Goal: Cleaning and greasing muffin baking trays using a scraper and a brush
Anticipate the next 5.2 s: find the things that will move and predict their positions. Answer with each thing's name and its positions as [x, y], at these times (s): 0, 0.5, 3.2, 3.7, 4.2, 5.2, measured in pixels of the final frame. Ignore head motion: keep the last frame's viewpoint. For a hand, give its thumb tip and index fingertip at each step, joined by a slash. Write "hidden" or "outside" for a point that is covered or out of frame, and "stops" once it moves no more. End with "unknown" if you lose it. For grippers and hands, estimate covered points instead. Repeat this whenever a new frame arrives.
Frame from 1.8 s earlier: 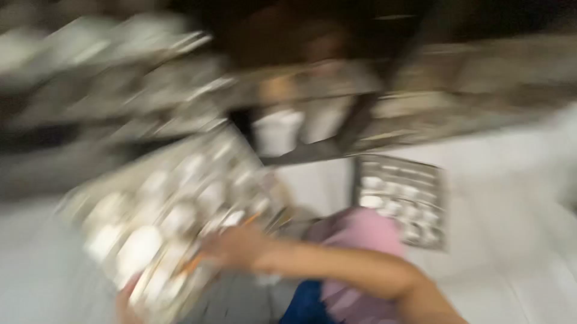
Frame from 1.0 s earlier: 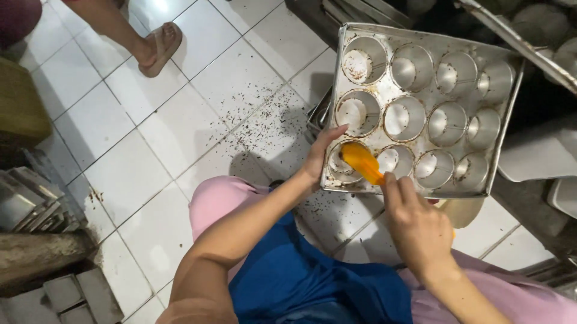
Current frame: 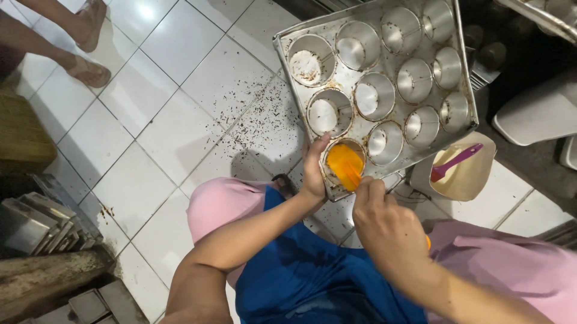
large twelve-cup metal muffin tray: [379, 90] [400, 109] [368, 138] [381, 147] [406, 159] [397, 132]
orange plastic spatula scraper: [361, 184] [370, 179] hidden hidden [384, 180] [421, 173]
left hand: [319, 144]/[332, 138] [327, 148]/[328, 130] [350, 150]/[361, 122] [358, 162]/[368, 129] [365, 167]/[371, 143] [330, 141]/[340, 111]

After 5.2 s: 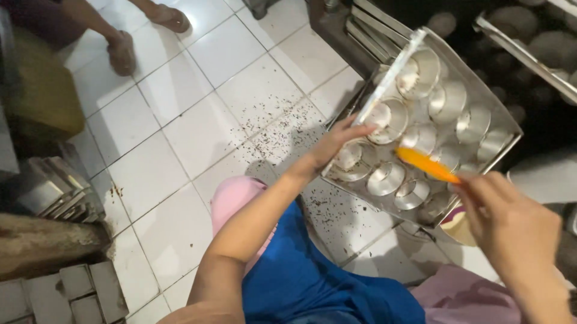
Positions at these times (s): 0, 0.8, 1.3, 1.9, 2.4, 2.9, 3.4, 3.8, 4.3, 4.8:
large twelve-cup metal muffin tray: [433, 135] [455, 127] [456, 113] [454, 124] [453, 107] [459, 110] [459, 107] [458, 112] [463, 114] [464, 114]
orange plastic spatula scraper: [448, 176] [383, 184] [410, 174] [391, 175] [384, 171] [394, 170] [381, 186] [386, 174] [395, 179] [383, 180]
left hand: [372, 130]/[379, 111] [378, 133]/[388, 108] [373, 136]/[379, 91] [393, 168]/[407, 114] [362, 125]/[368, 103] [370, 142]/[382, 103] [377, 149]/[382, 103] [376, 150]/[381, 100] [371, 142]/[381, 96] [369, 128]/[383, 97]
right hand: [463, 187]/[466, 177] [388, 196]/[392, 190] [437, 189]/[430, 163] [405, 192]/[400, 173] [396, 188]/[396, 183] [416, 186]/[411, 168] [387, 193]/[393, 183] [409, 196]/[403, 170] [404, 190]/[411, 175] [398, 194]/[396, 178]

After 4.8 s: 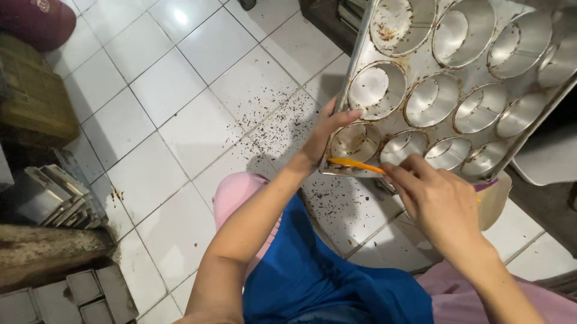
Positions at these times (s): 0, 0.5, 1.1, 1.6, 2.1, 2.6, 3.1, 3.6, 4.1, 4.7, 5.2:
large twelve-cup metal muffin tray: [451, 95] [444, 88] [445, 90] [462, 107] [457, 112] [439, 94] [443, 94] [411, 81] [402, 80] [412, 97] [385, 88]
orange plastic spatula scraper: [377, 169] [379, 174] [378, 178] [373, 178] [396, 181] [493, 192] [466, 172] [502, 167] outside [493, 164] [489, 173]
left hand: [357, 117]/[369, 85] [341, 106]/[357, 98] [346, 116]/[362, 103] [359, 126]/[373, 100] [353, 123]/[367, 93] [335, 117]/[332, 102] [331, 123]/[330, 99] [301, 110]/[319, 103] [293, 115]/[311, 99] [298, 134]/[310, 101] [274, 127]/[287, 86]
right hand: [393, 181]/[389, 165] [397, 187]/[388, 168] [388, 191]/[390, 177] [397, 191]/[386, 170] [431, 189]/[409, 171] [514, 200]/[513, 190] [485, 186]/[481, 170] [524, 179]/[526, 167] outside [510, 173]/[502, 170] [492, 182]/[486, 180]

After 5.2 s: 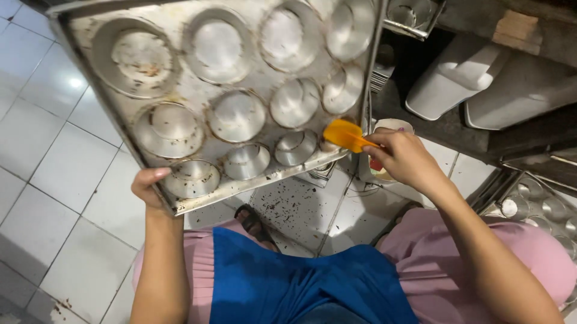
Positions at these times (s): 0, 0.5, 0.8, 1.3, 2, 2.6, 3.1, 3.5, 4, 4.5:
large twelve-cup metal muffin tray: [257, 99] [239, 84] [251, 86] [246, 72] [252, 78] [272, 96] [246, 80] [240, 71] [249, 72] [251, 82]
orange plastic spatula scraper: [364, 143] [374, 123] [365, 131] [363, 114] [364, 116] [343, 125] [363, 122] [313, 149] [366, 118] [372, 111]
left hand: [161, 174]/[163, 128] [149, 162]/[153, 124] [160, 171]/[158, 124] [165, 152]/[171, 119] [174, 155]/[183, 128] [201, 175]/[198, 128] [159, 148]/[173, 127] [180, 140]/[177, 124] [167, 146]/[175, 126] [163, 163]/[168, 132]
right hand: [368, 150]/[366, 149] [394, 131]/[386, 115] [382, 137]/[381, 142] [365, 122]/[358, 116] [379, 120]/[372, 118] [358, 131]/[350, 126] [370, 130]/[367, 120] [330, 160]/[318, 147] [367, 127]/[368, 117] [388, 111]/[378, 106]

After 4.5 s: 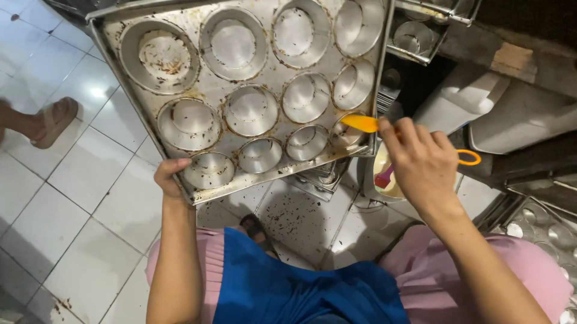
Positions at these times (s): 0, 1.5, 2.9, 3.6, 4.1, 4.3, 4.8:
large twelve-cup metal muffin tray: [266, 97] [378, 147] [230, 83] [268, 81] [292, 92] [301, 98] [299, 100]
orange plastic spatula scraper: [379, 127] [374, 263] [373, 132] [313, 173] [313, 191] [316, 195] [339, 169]
small metal muffin tray: hidden [175, 149] [217, 143] stops
left hand: [179, 169]/[186, 140] [202, 179]/[199, 151] [143, 141]/[167, 131] [213, 155]/[210, 122] [250, 177]/[226, 142] [265, 184]/[232, 149] [239, 167]/[225, 127]
right hand: [394, 127]/[384, 123] [380, 264]/[372, 256] [357, 138]/[372, 111] [316, 181]/[308, 177] [314, 190]/[301, 185] [314, 187]/[301, 185] [356, 180]/[350, 169]

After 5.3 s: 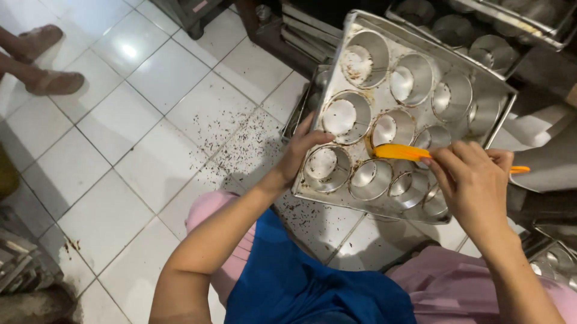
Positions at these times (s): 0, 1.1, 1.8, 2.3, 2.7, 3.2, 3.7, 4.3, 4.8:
large twelve-cup metal muffin tray: [406, 126] [392, 154] [391, 162] [391, 164] [387, 173] [389, 162] [387, 164] [393, 155] [400, 138]
orange plastic spatula scraper: [424, 155] [413, 165] [393, 176] [391, 175] [384, 182] [413, 172] [394, 169] [398, 165] [408, 162]
left hand: [330, 138]/[338, 104] [343, 139]/[351, 121] [348, 142]/[360, 131] [349, 142]/[353, 129] [356, 151]/[366, 132] [340, 133]/[350, 131] [338, 136]/[347, 136] [331, 129]/[329, 118] [323, 134]/[336, 109]
right hand: [425, 161]/[432, 155] [410, 168]/[412, 161] [387, 178]/[386, 171] [393, 172]/[393, 169] [385, 182]/[379, 173] [405, 171]/[413, 165] [391, 173]/[394, 164] [396, 164]/[398, 159] [411, 168]/[416, 166]

